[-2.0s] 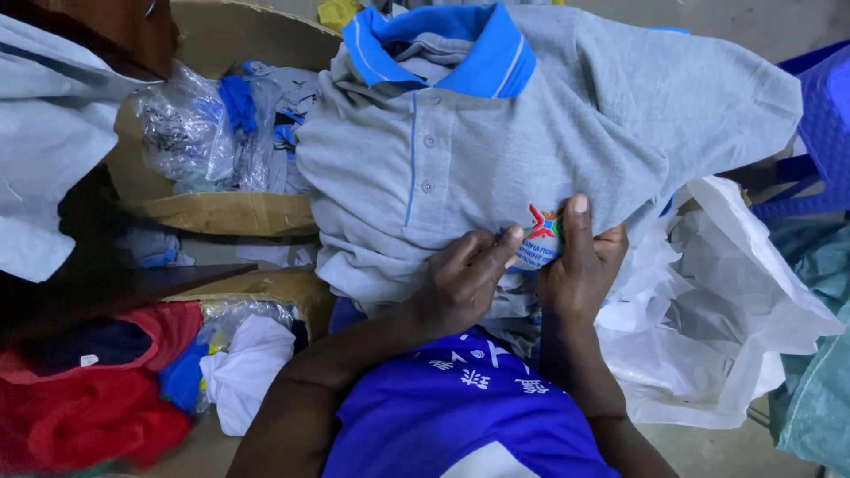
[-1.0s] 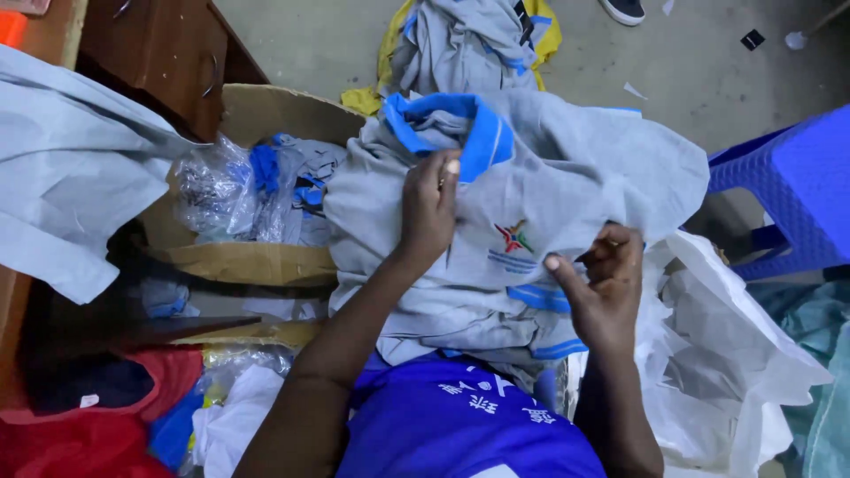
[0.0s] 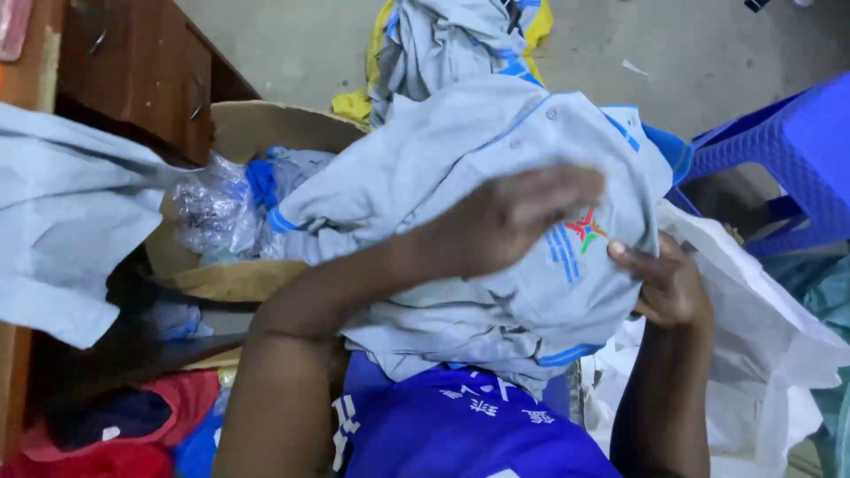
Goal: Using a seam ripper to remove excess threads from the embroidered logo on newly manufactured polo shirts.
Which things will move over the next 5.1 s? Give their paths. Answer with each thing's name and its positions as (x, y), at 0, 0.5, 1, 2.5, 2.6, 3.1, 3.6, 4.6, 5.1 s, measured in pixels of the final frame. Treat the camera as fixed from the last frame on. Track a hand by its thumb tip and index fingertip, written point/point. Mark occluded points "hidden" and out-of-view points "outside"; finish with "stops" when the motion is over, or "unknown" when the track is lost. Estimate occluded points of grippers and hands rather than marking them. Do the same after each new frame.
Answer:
grey polo shirt with blue collar and embroidered logo: (491, 193) (494, 205) (506, 206) (490, 206) stops
small metal thread snips (seam ripper): hidden (533, 333) (519, 256) (502, 264) (502, 262) (509, 271) (511, 266) (505, 281) (534, 293)
left hand: (558, 217)/(608, 189) (542, 322)/(567, 311) (519, 269)/(523, 225) (507, 269)/(513, 238) (508, 267)/(512, 236) (509, 275)/(516, 246) (510, 278)/(517, 256) (516, 289)/(515, 255) (531, 310)/(534, 285)
right hand: (614, 247)/(596, 225) (531, 267)/(546, 237) (556, 246)/(563, 217) (548, 264)/(558, 230) (548, 265)/(558, 232) (547, 264)/(557, 229) (561, 260)/(565, 233) (566, 263)/(572, 243) (574, 255)/(578, 248)

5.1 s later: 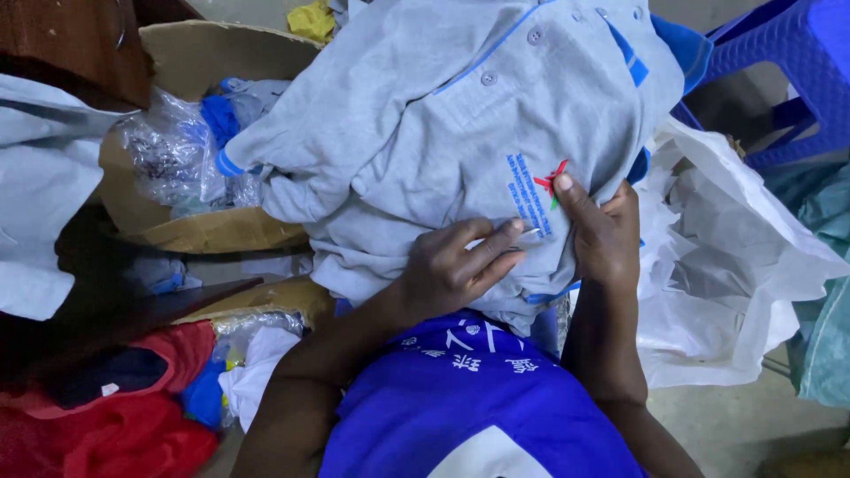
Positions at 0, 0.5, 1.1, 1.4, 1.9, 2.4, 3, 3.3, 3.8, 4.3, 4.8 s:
small metal thread snips (seam ripper): (521, 235) (512, 233) (500, 229) (505, 221) (504, 217) (506, 217) (476, 228) (496, 304) (514, 270) (531, 235) (521, 251)
left hand: (518, 254)/(521, 227) (517, 243)/(524, 218) (518, 252)/(529, 219) (524, 250)/(532, 213) (522, 237)/(528, 212) (525, 232)/(528, 210) (518, 249)/(507, 216) (521, 304)/(543, 306) (501, 357)/(556, 340) (542, 246)/(537, 181) (543, 238)/(556, 207)
right hand: (566, 188)/(571, 179) (558, 219)/(556, 175) (554, 220)/(568, 181) (553, 218)/(564, 181) (538, 217)/(546, 178) (536, 218)/(547, 179) (622, 196)/(606, 179) (602, 202)/(591, 175) (590, 172)/(579, 174) (590, 187)/(587, 165) (598, 204)/(589, 208)

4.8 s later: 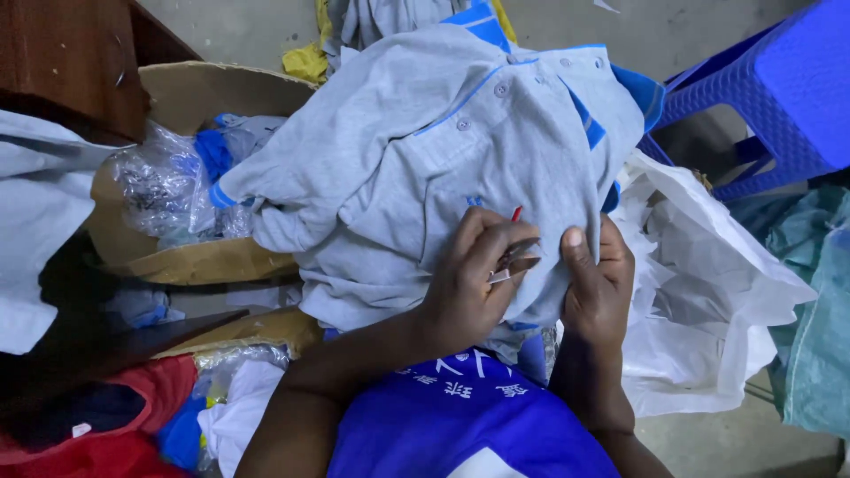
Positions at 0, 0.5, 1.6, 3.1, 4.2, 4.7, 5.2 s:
grey polo shirt with blue collar and embroidered logo: (452, 173) (453, 168) (450, 171) (457, 174) (481, 161) (410, 141) (495, 182)
small metal thread snips (seam ripper): (507, 270) (474, 236) (509, 268) (440, 223) (353, 161) (275, 163) (235, 164)
left hand: (528, 258)/(539, 228) (497, 221)/(492, 210) (521, 270)/(530, 236) (469, 257)/(448, 192) (367, 154)/(380, 127) (301, 146)/(301, 143) (242, 147)/(246, 143)
right hand: (579, 225)/(571, 229) (573, 225)/(576, 219) (565, 226)/(567, 210) (558, 243)/(541, 220) (690, 156)/(717, 182) (436, 164)/(455, 97) (582, 214)/(568, 167)

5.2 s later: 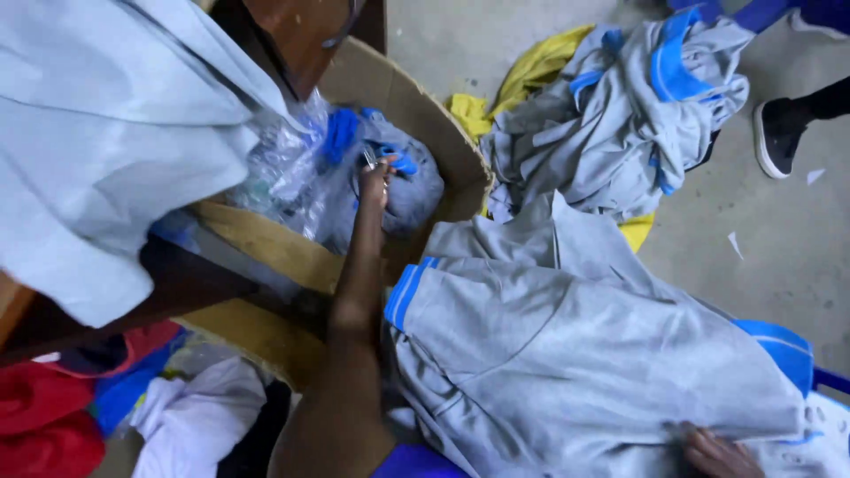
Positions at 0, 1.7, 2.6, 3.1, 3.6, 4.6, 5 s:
grey polo shirt with blue collar and embroidered logo: (598, 358) outside (681, 444) (704, 438) (658, 385) (682, 419) (658, 399)
small metal thread snips (seam ripper): (371, 159) (695, 476) outside outside outside outside outside
left hand: (389, 152)/(392, 149) outside/(761, 456) outside outside/(723, 472) outside outside outside
right hand: (668, 457)/(681, 406) outside outside outside/(748, 476) (706, 474)/(693, 453) outside outside

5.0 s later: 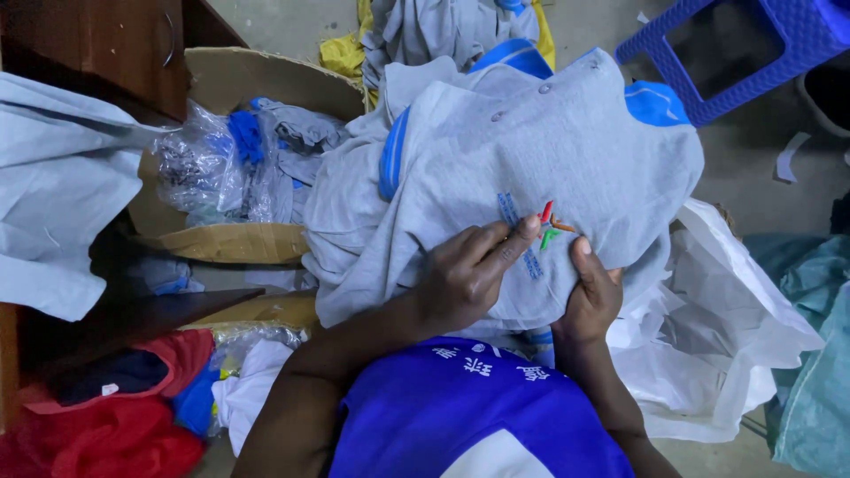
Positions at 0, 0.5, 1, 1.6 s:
small metal thread snips (seam ripper): (523, 237) (508, 233) (500, 216) (532, 235)
left hand: (519, 245)/(542, 221) (539, 225)/(538, 209) (527, 241)/(517, 186) (525, 248)/(536, 223)

